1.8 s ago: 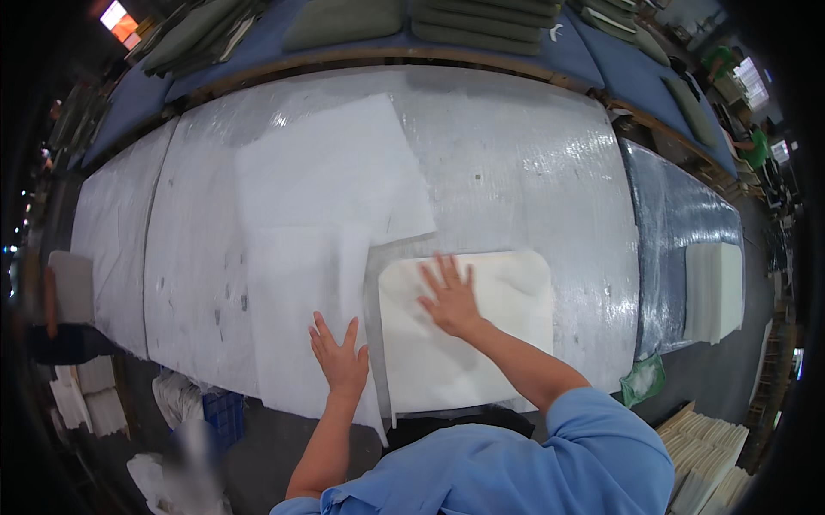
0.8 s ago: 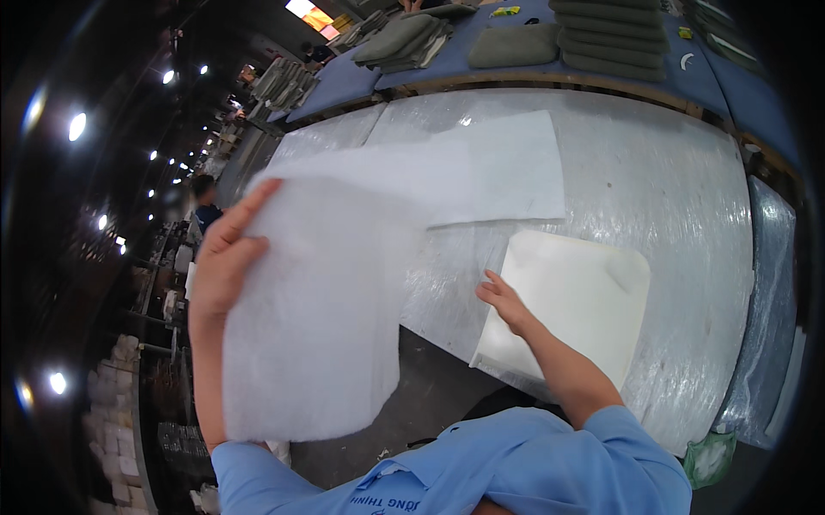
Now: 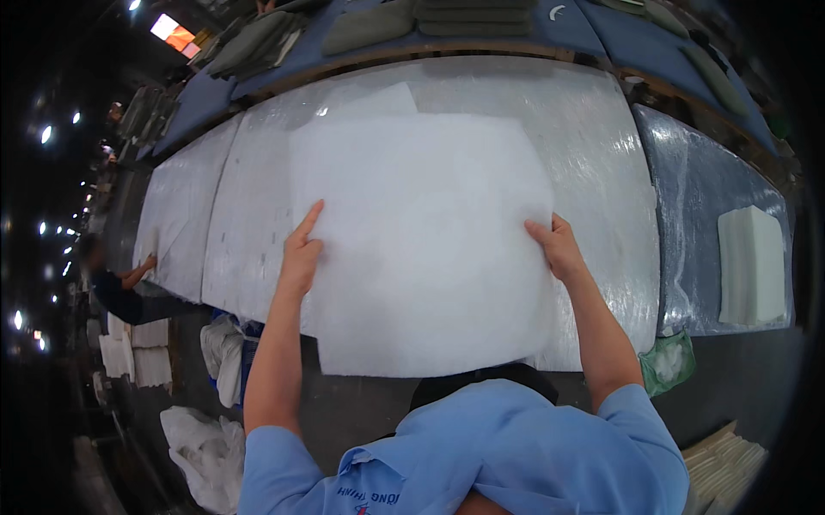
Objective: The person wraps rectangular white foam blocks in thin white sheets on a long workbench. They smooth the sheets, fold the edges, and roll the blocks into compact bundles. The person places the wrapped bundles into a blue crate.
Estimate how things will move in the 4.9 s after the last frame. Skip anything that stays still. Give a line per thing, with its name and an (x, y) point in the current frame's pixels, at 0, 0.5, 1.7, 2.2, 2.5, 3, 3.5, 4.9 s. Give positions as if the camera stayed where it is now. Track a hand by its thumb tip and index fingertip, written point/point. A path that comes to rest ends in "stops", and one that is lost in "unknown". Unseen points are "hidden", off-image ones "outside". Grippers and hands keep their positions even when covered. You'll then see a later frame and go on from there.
thin white wrapping sheet: (425, 245) (464, 248) (467, 257) stops
left hand: (320, 247)/(323, 202) (388, 264)/(378, 260) (379, 286)/(373, 292) (377, 292)/(376, 299) (377, 292)/(378, 299) (378, 250)/(379, 264) (376, 230)/(378, 249) (376, 203)/(378, 215)
right hand: (523, 222)/(521, 215) (545, 257)/(554, 256) (553, 287)/(556, 298) (561, 291)/(562, 304) (566, 288)/(567, 299) (560, 259)/(563, 272) (557, 234)/(559, 248) (546, 189)/(549, 209)

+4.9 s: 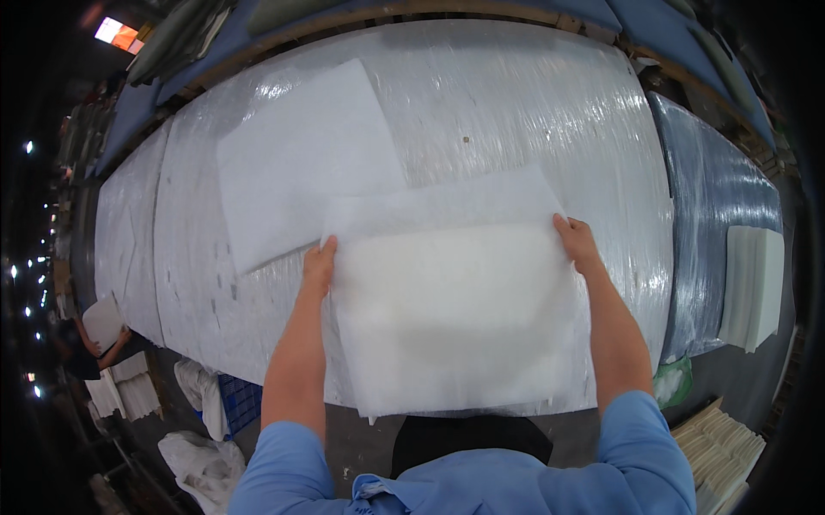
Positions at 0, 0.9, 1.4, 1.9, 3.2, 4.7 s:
left hand: (334, 232)/(339, 243) (321, 205)/(316, 217) (341, 234)/(348, 241) (336, 261)/(342, 272) (368, 312)/(369, 315) (373, 358)/(374, 351)
right hand: (557, 206)/(558, 229) (565, 181)/(565, 197) (545, 192)/(541, 205) (560, 216)/(559, 232) (559, 280)/(562, 272) (545, 340)/(545, 335)

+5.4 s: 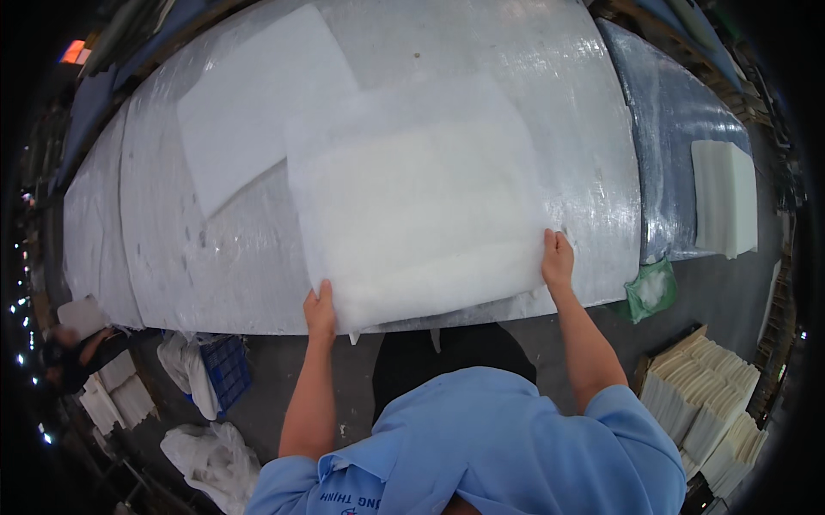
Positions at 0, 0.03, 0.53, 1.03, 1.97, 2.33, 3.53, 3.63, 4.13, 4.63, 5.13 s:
left hand: (326, 278)/(334, 279) (325, 277)/(334, 279) (324, 276)/(334, 291) (300, 296)/(301, 298) (332, 268)/(350, 272) (303, 222)/(298, 225) (316, 236)/(317, 233) (329, 232)/(328, 232) (311, 212)/(326, 221) (299, 179)/(305, 189) (290, 203)/(287, 199)
right hand: (547, 230)/(545, 246) (548, 229)/(546, 245) (542, 226)/(545, 239) (569, 239)/(573, 233) (528, 223)/(519, 241) (537, 166)/(533, 177) (522, 189)/(529, 181) (512, 186)/(521, 183) (510, 165)/(509, 184) (506, 128)/(507, 144) (530, 136)/(529, 134)

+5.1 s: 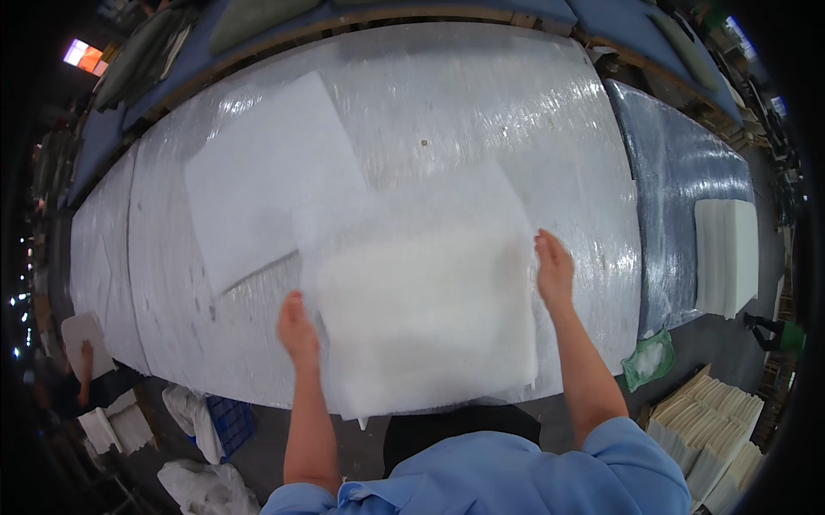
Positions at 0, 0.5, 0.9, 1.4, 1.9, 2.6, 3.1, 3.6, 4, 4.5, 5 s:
white foam block: (428, 317) (428, 317) (428, 317) (435, 314) (387, 350) (309, 436) (339, 427) (325, 417) (330, 407) (335, 411) (331, 443)
thin white wrapping sheet: (420, 294) (425, 296) (425, 295) (431, 291) (398, 321) (303, 438) (321, 406) (313, 399) (322, 396) (321, 401) (315, 427)
left hand: (300, 294)/(297, 287) (325, 260)/(337, 269) (311, 298)/(316, 307) (322, 284)/(339, 293) (218, 309)/(244, 286) (332, 453)/(321, 410) (324, 437)/(276, 413) (337, 425)/(305, 401) (237, 363)/(227, 352) (321, 472)/(282, 454) (400, 474)/(339, 470)
right hand: (540, 238)/(539, 231) (514, 227)/(506, 247) (538, 265)/(530, 275) (520, 250)/(526, 257) (532, 362)/(530, 322) (404, 467)/(405, 450) (350, 396)/(348, 395) (316, 379)/(334, 375) (320, 387)/(341, 389) (324, 382)/(344, 387) (367, 421)/(370, 423)

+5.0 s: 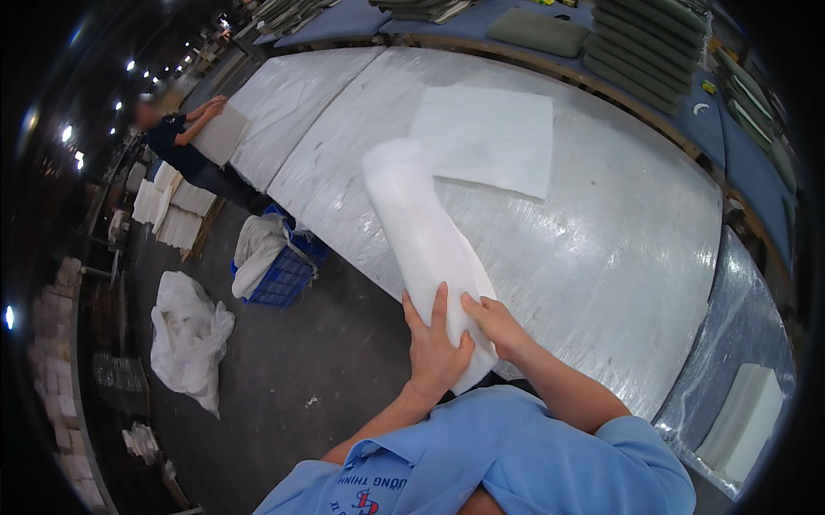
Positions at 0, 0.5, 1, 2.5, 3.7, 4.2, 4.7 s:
left hand: (464, 335)/(439, 286) (439, 269)/(432, 236) (441, 266)/(434, 232) (465, 304)/(439, 256) (446, 323)/(419, 278) (421, 233)/(411, 208) (422, 230)/(411, 200)
right hand: (468, 288)/(459, 301) (460, 287)/(467, 295) (437, 245)/(448, 265) (475, 286)/(481, 292) (431, 207)/(433, 221) (421, 212)/(431, 231) (434, 211)/(441, 218)

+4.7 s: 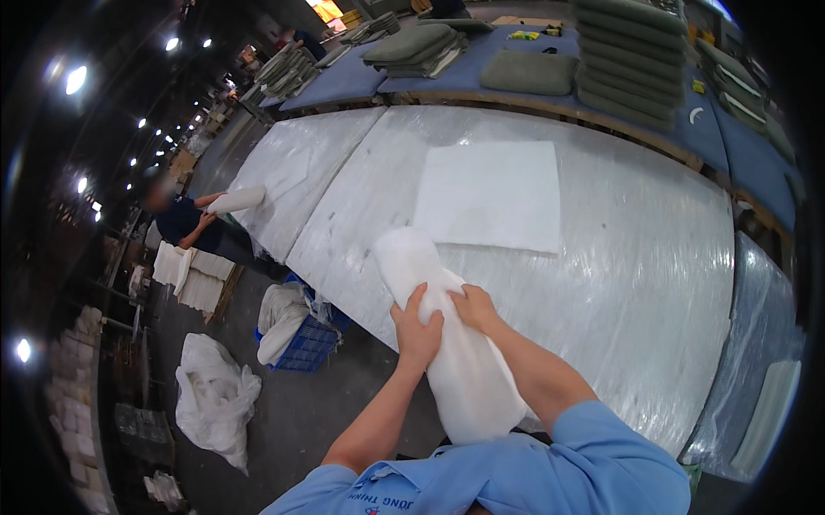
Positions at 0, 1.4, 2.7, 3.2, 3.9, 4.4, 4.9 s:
white foam block: (454, 345) (450, 345) (451, 352) (454, 340) (463, 358) (473, 353) (473, 341)
thin white wrapping sheet: (449, 339) (446, 342) (446, 352) (449, 339) (459, 356) (469, 350) (469, 337)
left hand: (434, 314)/(420, 286) (416, 285)/(399, 259) (415, 258)/(418, 255) (400, 289)/(388, 267) (461, 390)/(451, 356) (492, 419)/(487, 392) (488, 399)/(495, 376)
right hand: (445, 290)/(453, 294) (400, 244)/(407, 244) (423, 270)/(427, 272) (473, 342)/(470, 334) (498, 418)/(496, 399) (501, 399)/(503, 387) (515, 339)/(518, 342)

